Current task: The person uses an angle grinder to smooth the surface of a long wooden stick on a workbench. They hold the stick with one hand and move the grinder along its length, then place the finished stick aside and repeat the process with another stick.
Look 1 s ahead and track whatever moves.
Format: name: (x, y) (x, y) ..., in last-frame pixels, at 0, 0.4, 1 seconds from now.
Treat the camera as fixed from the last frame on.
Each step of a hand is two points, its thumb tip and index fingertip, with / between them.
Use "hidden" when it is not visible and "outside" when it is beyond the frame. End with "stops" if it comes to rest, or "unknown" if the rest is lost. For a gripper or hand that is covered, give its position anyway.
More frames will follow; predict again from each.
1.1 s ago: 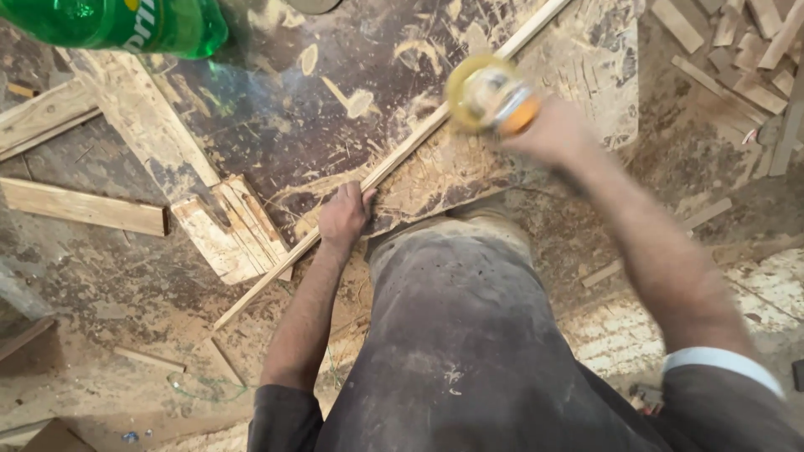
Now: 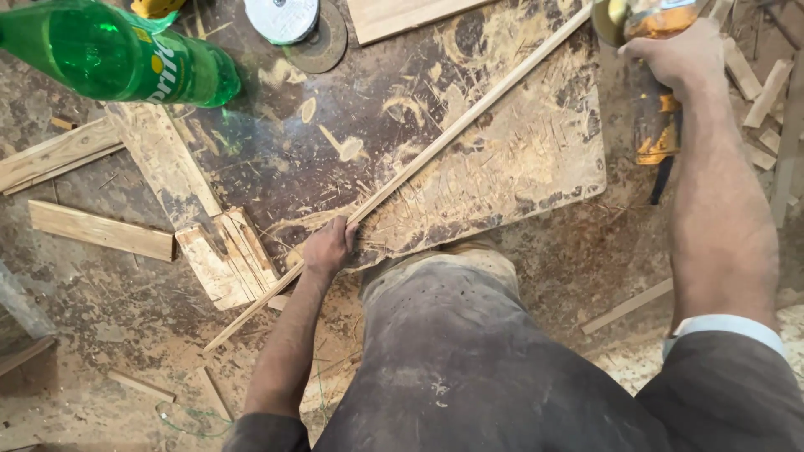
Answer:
orange angle grinder: (656, 50) (501, 157) (589, 99)
long thin wooden stick: (400, 180) (407, 179) (378, 208)
right hand: (619, 58)/(644, 46) (509, 191)/(530, 159) (583, 111)/(599, 88)

